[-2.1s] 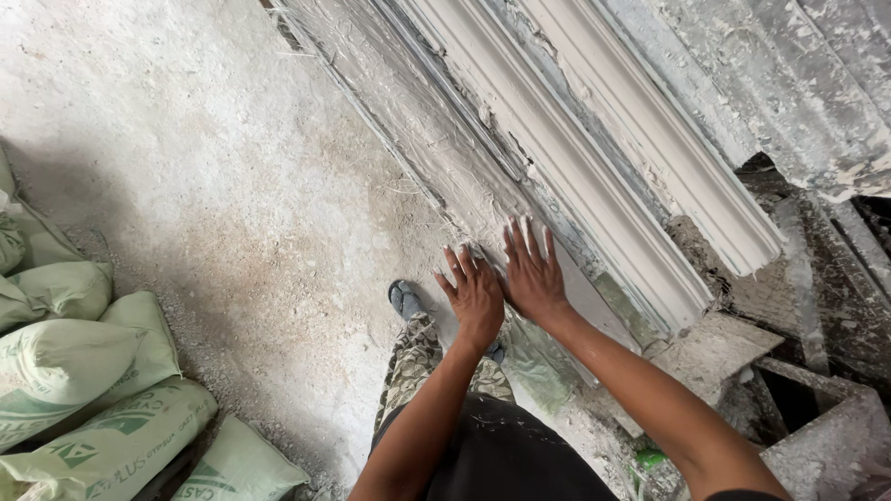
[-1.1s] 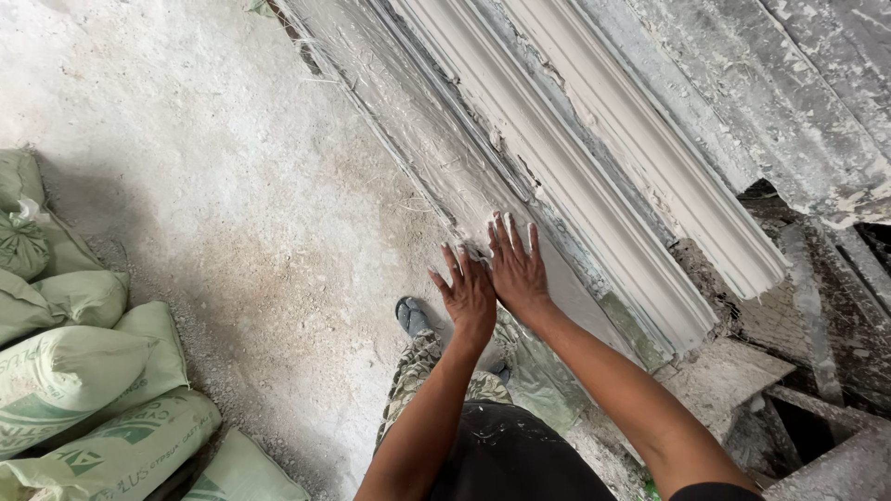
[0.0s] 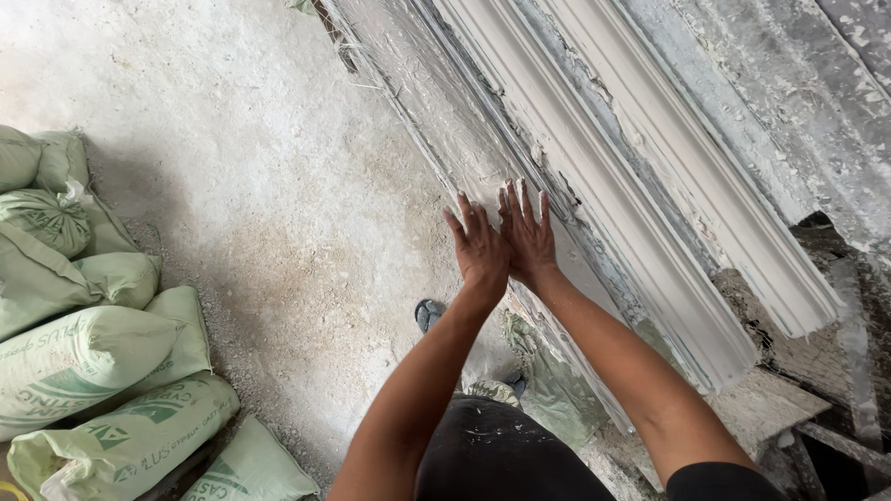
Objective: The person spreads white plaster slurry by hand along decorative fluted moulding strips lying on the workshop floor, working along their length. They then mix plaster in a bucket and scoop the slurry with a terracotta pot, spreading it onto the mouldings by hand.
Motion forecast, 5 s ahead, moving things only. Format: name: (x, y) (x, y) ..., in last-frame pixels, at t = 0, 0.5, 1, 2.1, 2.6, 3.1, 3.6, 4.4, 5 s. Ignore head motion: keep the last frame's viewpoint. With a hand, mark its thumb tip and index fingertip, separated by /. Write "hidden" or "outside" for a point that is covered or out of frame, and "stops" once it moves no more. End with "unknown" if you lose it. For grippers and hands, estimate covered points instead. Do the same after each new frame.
left hand: (490, 250)/(481, 218) (480, 227)/(488, 228) (475, 245)/(476, 214) (358, 32)/(362, 41) (391, 121)/(392, 99) (339, 23)/(338, 8) outside outside outside
right hand: (488, 240)/(501, 186) (503, 220)/(523, 176) (495, 235)/(501, 192) (390, 62)/(404, 20) (422, 127)/(432, 85) outside outside outside outside

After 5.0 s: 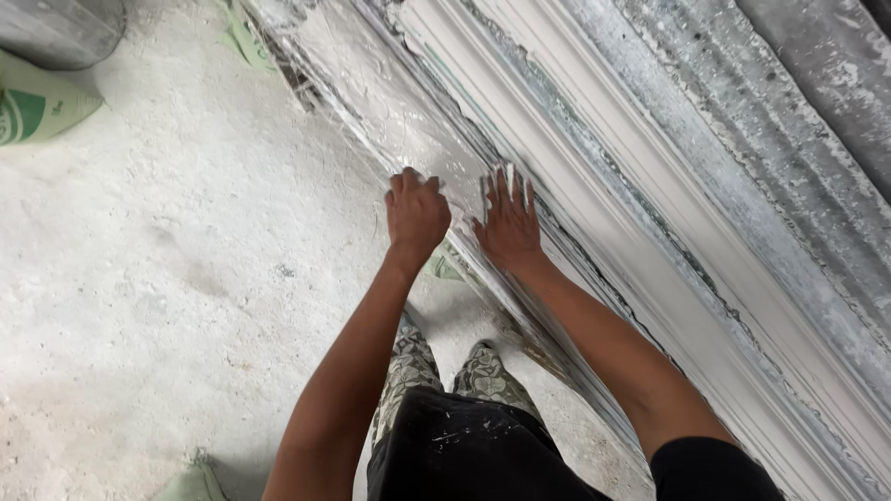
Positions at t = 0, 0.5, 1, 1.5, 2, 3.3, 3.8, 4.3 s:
left hand: (438, 198)/(438, 193) (459, 270)/(453, 246) (416, 214)/(403, 190) (352, 130)/(343, 111) outside (282, 209)/(266, 188) (598, 415)/(601, 399) outside
right hand: (473, 222)/(487, 176) (501, 283)/(514, 240) (424, 188)/(427, 144) (360, 111)/(363, 60) (334, 53)/(361, 6) (494, 254)/(524, 224) (633, 398)/(662, 371) outside

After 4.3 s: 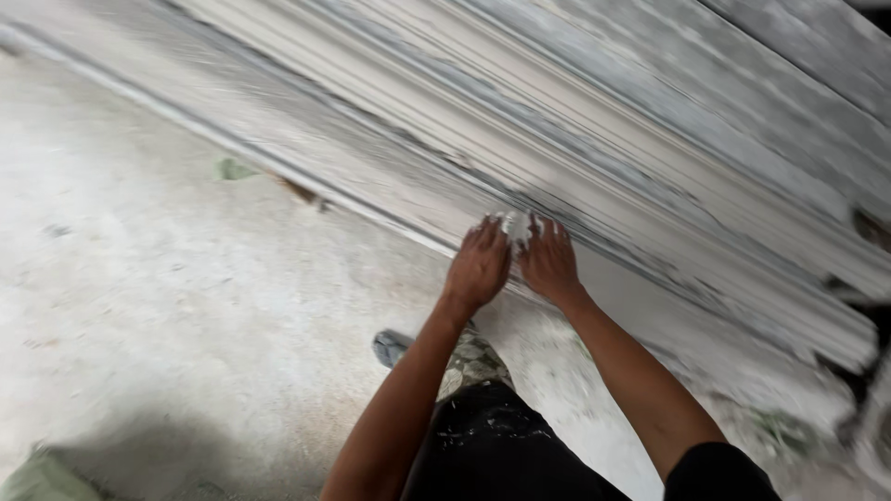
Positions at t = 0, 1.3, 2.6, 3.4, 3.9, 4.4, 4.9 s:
left hand: (508, 247)/(505, 219) (709, 404)/(706, 385) (517, 373)/(490, 359) (193, 285)/(149, 268) (9, 143)/outside outside outside
right hand: (518, 246)/(533, 212) (774, 418)/(782, 380) (541, 286)/(536, 244) (253, 142)/(240, 99) (46, 34)/outside outside outside

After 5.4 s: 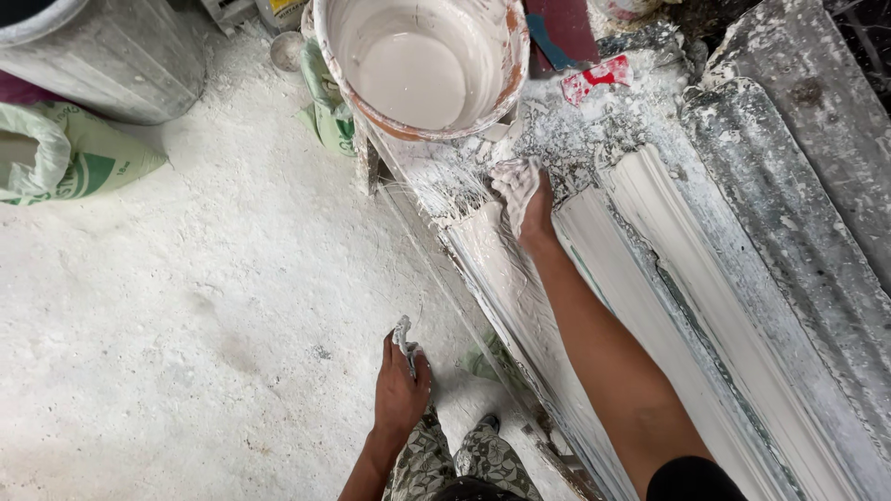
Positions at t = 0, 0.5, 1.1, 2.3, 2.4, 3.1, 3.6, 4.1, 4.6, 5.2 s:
left hand: (421, 354)/(400, 328) (418, 363)/(399, 337) (442, 359)/(418, 335) (569, 358)/(555, 320) (598, 360)/(600, 319) (726, 464)/(737, 423) outside/(762, 481) outside/(769, 465) outside/(766, 469) outside
right hand: (541, 153)/(514, 147) (543, 163)/(519, 145) (475, 221)/(511, 199) (631, 429)/(619, 440) (650, 443)/(629, 450) outside outside outside outside outside

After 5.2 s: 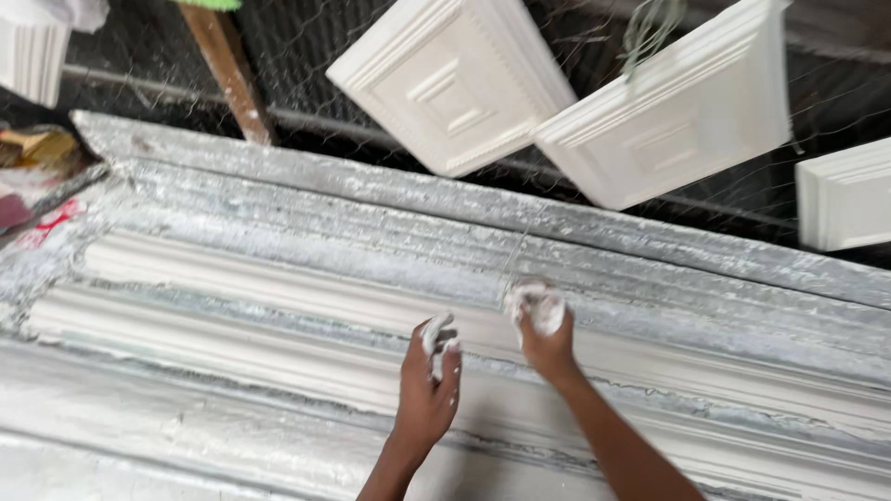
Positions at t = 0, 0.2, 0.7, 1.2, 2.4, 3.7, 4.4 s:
twisted grey wire loop: (517, 267) (489, 332) (562, 392) (619, 428) (299, 458) outside hidden
twisted grey wire loop: (510, 280) (481, 343) (555, 197) outside hidden hidden hidden
left hand: (452, 347)/(445, 320) (471, 359)/(468, 342) (539, 238)/(527, 238) outside (268, 486)/(273, 477) outside outside
right hand: (521, 311)/(524, 298) (498, 370)/(496, 358) (564, 431)/(570, 415) (583, 428)/(585, 414) (334, 450)/(327, 435) (2, 416)/(29, 365) (15, 408)/(50, 384)

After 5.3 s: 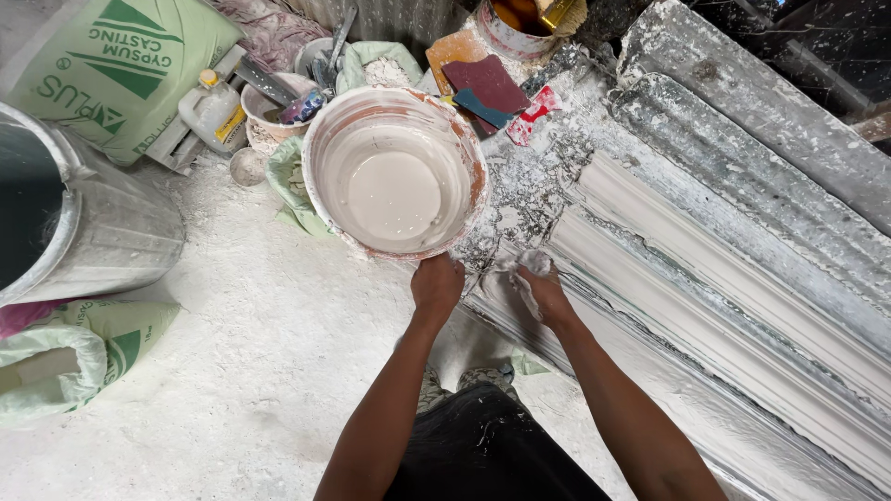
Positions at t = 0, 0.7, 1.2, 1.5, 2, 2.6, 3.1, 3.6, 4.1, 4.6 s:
left hand: (460, 261)/(445, 258) (467, 303)/(464, 299) (470, 312)/(468, 308) (497, 309)/(487, 289) (497, 311)/(486, 295) (493, 301)/(484, 285) (512, 317)/(499, 297) (496, 307)/(485, 291) (506, 314)/(497, 301) (511, 316)/(498, 306)
right hand: (513, 258)/(523, 245) (501, 270)/(516, 253) (502, 278)/(517, 271) (504, 278)/(522, 270) (614, 367)/(622, 367) (503, 313)/(522, 281) (586, 367)/(604, 341) (505, 336)/(516, 302) (521, 307)/(523, 275) (527, 350)/(537, 325)

